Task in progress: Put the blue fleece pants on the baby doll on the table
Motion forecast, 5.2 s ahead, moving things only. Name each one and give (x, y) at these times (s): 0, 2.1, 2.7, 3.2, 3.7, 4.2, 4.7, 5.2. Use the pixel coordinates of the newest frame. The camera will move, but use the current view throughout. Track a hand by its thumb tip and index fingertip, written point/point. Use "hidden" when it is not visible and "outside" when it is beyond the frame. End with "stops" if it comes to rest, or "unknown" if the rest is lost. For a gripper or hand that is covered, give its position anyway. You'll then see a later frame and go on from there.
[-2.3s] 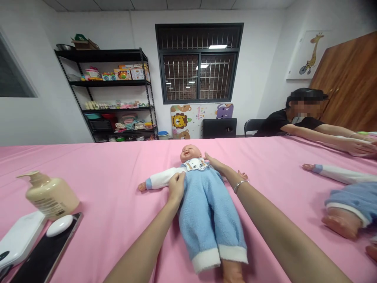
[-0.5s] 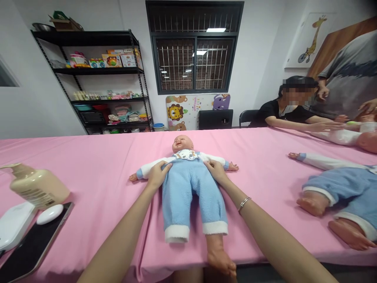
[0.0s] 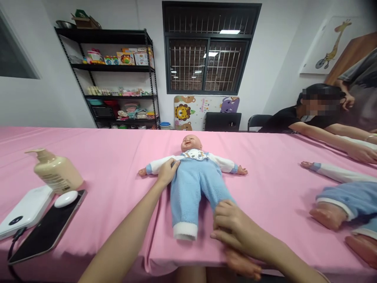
right hand: (210, 235)/(218, 238) (201, 176)/(200, 162) (202, 174)/(201, 162) (201, 174)/(201, 161) (200, 175)/(200, 162) (212, 166)/(207, 166) (212, 167)/(209, 166) (212, 164)/(210, 161)

